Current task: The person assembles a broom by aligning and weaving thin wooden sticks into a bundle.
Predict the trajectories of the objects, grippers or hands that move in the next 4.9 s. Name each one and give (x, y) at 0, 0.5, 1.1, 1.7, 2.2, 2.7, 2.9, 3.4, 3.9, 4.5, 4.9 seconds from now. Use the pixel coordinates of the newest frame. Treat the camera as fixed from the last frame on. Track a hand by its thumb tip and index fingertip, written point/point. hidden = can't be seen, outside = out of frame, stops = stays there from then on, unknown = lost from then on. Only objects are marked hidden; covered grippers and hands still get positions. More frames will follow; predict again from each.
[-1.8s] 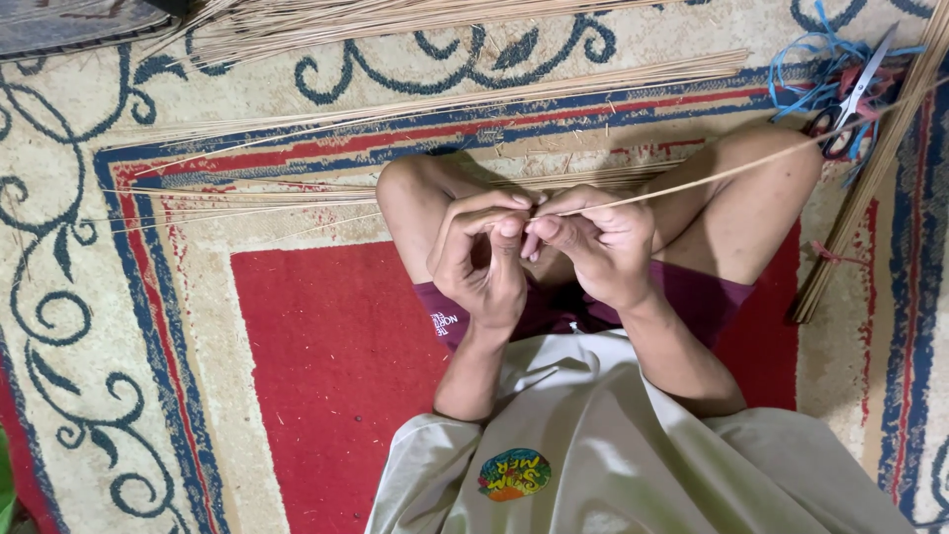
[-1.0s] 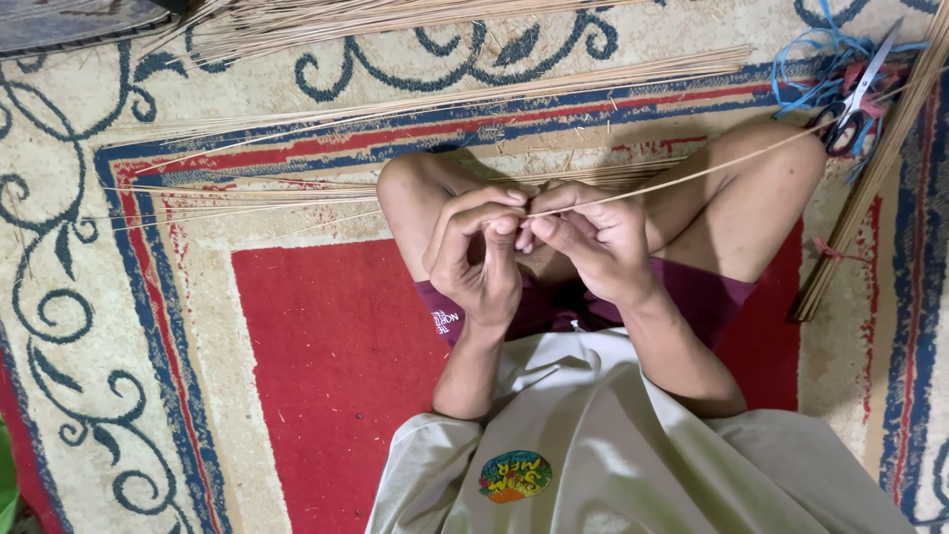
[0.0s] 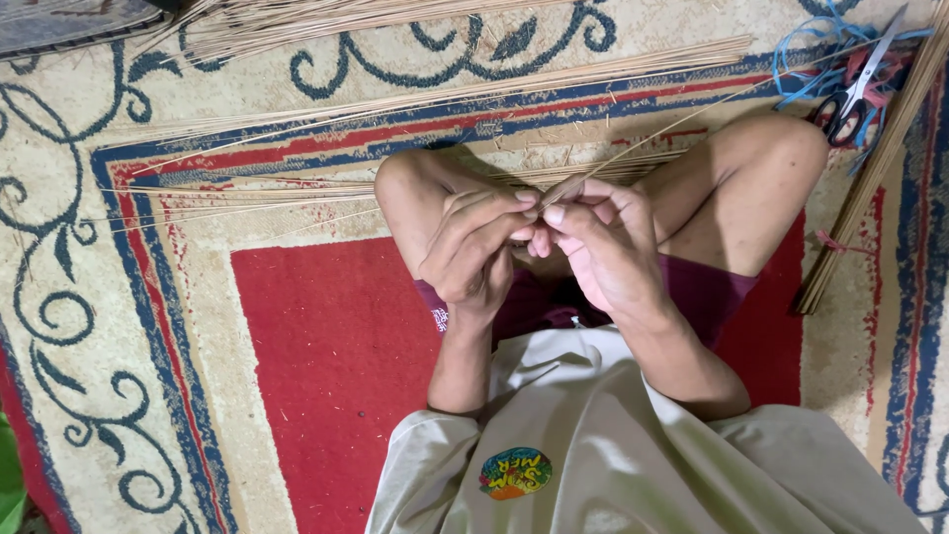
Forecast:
long thin wooden stick: (685, 120) (641, 123) (699, 145) (709, 136) (741, 136) (745, 130) (750, 144) (739, 145) (745, 151) (735, 161) (734, 164)
left hand: (531, 224)/(535, 223) (532, 248)/(550, 232) (521, 221)/(526, 220) (514, 197)/(519, 195) (505, 185)/(510, 188) (512, 189)/(520, 192) (508, 193)/(516, 193) (515, 205)/(523, 201) (504, 210)/(513, 206) stops
right hand: (547, 211)/(538, 207) (562, 210)/(559, 220) (555, 219)/(556, 226) (562, 198)/(541, 190) (528, 206)/(522, 199) (548, 192)/(533, 184) (532, 201)/(526, 194) (528, 223)/(529, 202) (538, 214)/(527, 227) (531, 216)/(520, 229) (533, 213)/(523, 220)

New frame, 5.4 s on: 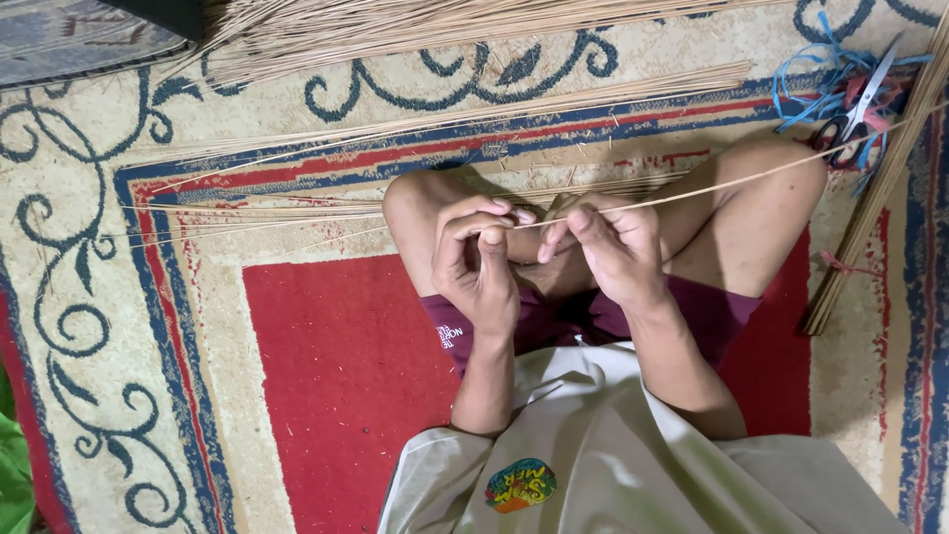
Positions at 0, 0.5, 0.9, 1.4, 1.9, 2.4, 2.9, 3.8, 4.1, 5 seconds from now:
long thin wooden stick: (727, 184) (720, 185) (712, 190) (710, 192) (706, 186) (705, 187) (702, 187) (697, 197) (690, 189) (671, 200)
left hand: (494, 228)/(508, 221) (540, 218)/(542, 201) (532, 224)/(539, 215) (529, 225)/(537, 215) (537, 227)/(539, 224) (537, 240)/(533, 231) (546, 242)/(536, 241) (522, 223)/(534, 221) (515, 224)/(539, 225) (522, 225)/(543, 221)
right hand: (566, 215)/(544, 247) (579, 207)/(558, 235) (567, 211)/(547, 239) (567, 213)/(548, 240) (554, 224)/(542, 239) (548, 237)/(542, 256) (539, 243)/(533, 247) (547, 227)/(533, 245) (578, 210)/(547, 235) (566, 223)/(552, 221)

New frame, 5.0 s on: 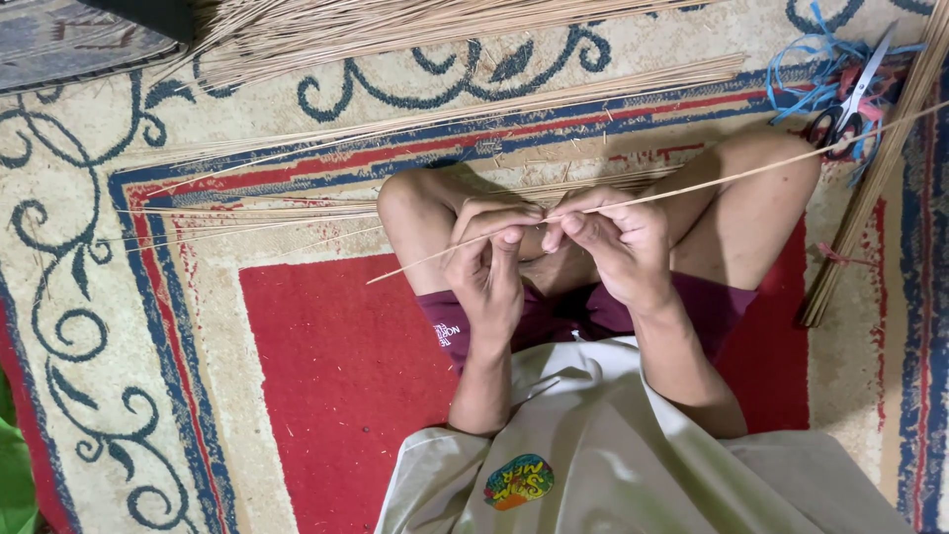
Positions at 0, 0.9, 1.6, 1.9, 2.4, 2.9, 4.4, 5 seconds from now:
long thin wooden stick: (664, 194) (663, 211) (641, 193) (633, 200) (620, 216) (616, 212) (553, 221) (515, 222)
left hand: (515, 222)/(537, 217) (511, 245)/(516, 243) (535, 212)/(534, 209) (521, 206)/(534, 211) (479, 222)/(497, 223) (501, 222)/(517, 220) (461, 222)/(480, 225) (494, 212)/(526, 213)
right hand: (560, 219)/(546, 217) (551, 251)/(545, 265) (598, 200)/(567, 201) (610, 202)/(579, 196) (593, 224)/(578, 217) (617, 205)/(589, 206) (612, 216)/(582, 208) (583, 207)/(560, 202)

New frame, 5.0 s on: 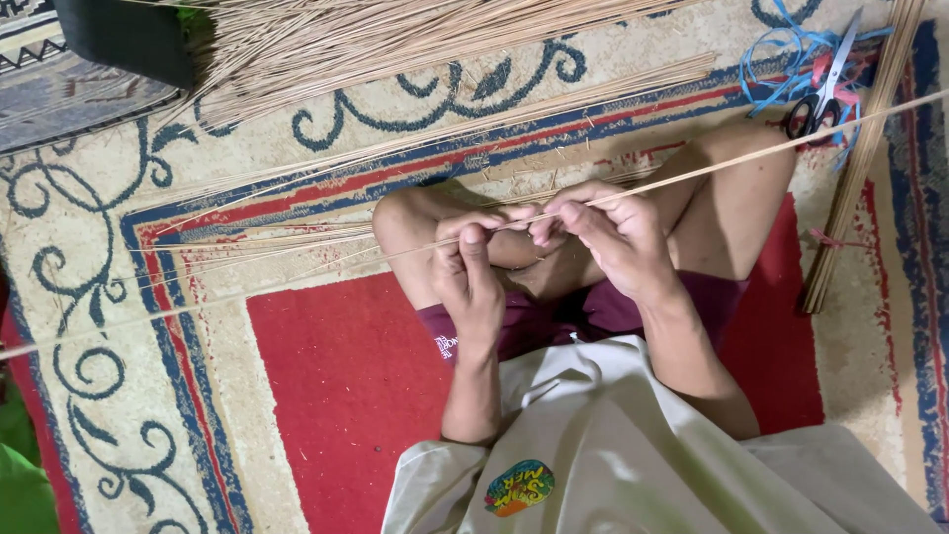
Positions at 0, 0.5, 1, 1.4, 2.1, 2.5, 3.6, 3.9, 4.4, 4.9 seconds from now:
long thin wooden stick: (497, 227) (489, 223) (490, 232) (487, 227) (482, 232) (481, 228) (483, 223) (482, 227) (483, 230) (482, 239)
left hand: (475, 219)/(506, 217) (455, 226)/(489, 224) (475, 224)/(503, 229) (473, 222)/(497, 221) (432, 230)/(458, 235) (421, 234)/(443, 242) (435, 225)/(461, 222) (430, 232)/(459, 221) (388, 240)/(420, 238) (494, 232)/(506, 228)
right hand: (560, 208)/(539, 205) (593, 197)/(565, 200) (578, 217)/(556, 216) (568, 220)/(556, 209) (598, 216)/(587, 211) (616, 203)/(601, 197) (594, 217)/(569, 205) (637, 195)/(604, 197) (630, 215)/(593, 214) (607, 213)/(577, 211)

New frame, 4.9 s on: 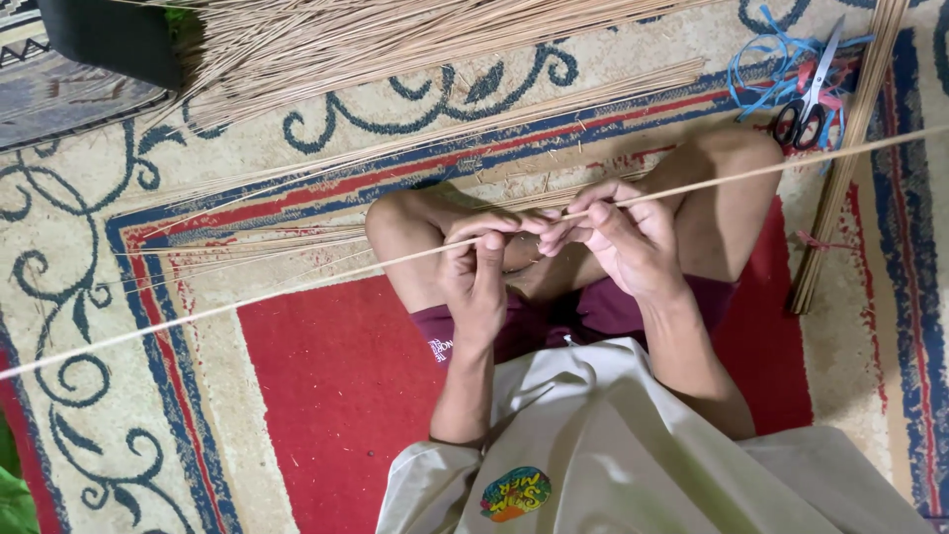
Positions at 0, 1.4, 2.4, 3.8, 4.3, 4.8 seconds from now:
long thin wooden stick: (477, 239) (475, 218) (454, 225) (445, 227) (452, 230) (459, 233)
left hand: (489, 231)/(501, 227) (432, 220)/(448, 214) (470, 208)/(468, 207) (465, 214)/(468, 209) (490, 215)/(490, 211) (501, 220)/(499, 218)
right hand: (602, 211)/(571, 210) (591, 214)/(571, 206) (566, 216)/(557, 233) (609, 190)/(582, 187) (574, 221)/(560, 220) (573, 218)/(561, 216)

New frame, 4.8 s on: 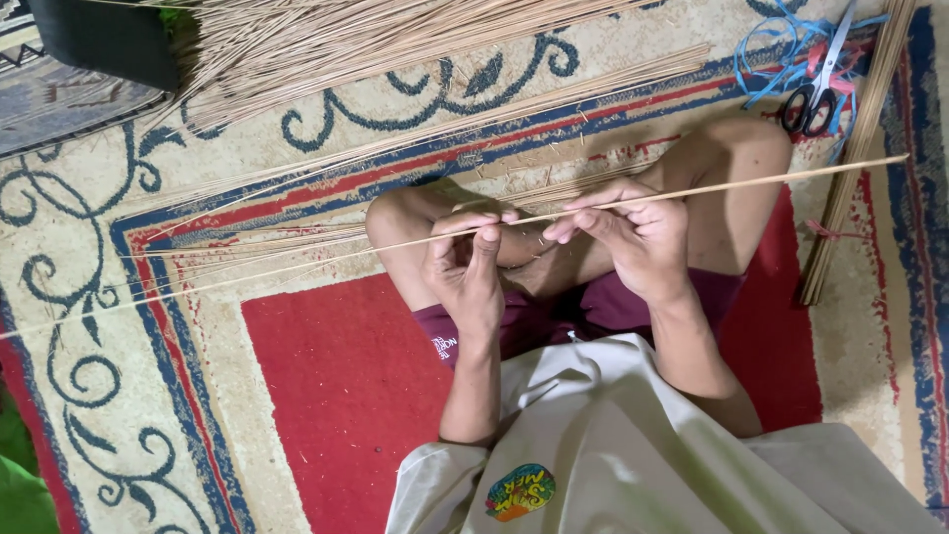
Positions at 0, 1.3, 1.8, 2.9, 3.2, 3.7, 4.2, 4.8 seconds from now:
left hand: (499, 219)/(496, 217) (501, 220)/(497, 221) (520, 222)/(512, 219) (487, 215)/(522, 207) (487, 215)/(520, 204) (481, 216)/(514, 206) (501, 214)/(513, 207) (523, 216)/(532, 207)
right hand: (573, 215)/(560, 213) (576, 211)/(560, 209) (554, 216)/(544, 223) (565, 201)/(551, 207) (558, 210)/(547, 212) (525, 272)/(547, 185) (564, 213)/(561, 201) (590, 199)/(575, 198)

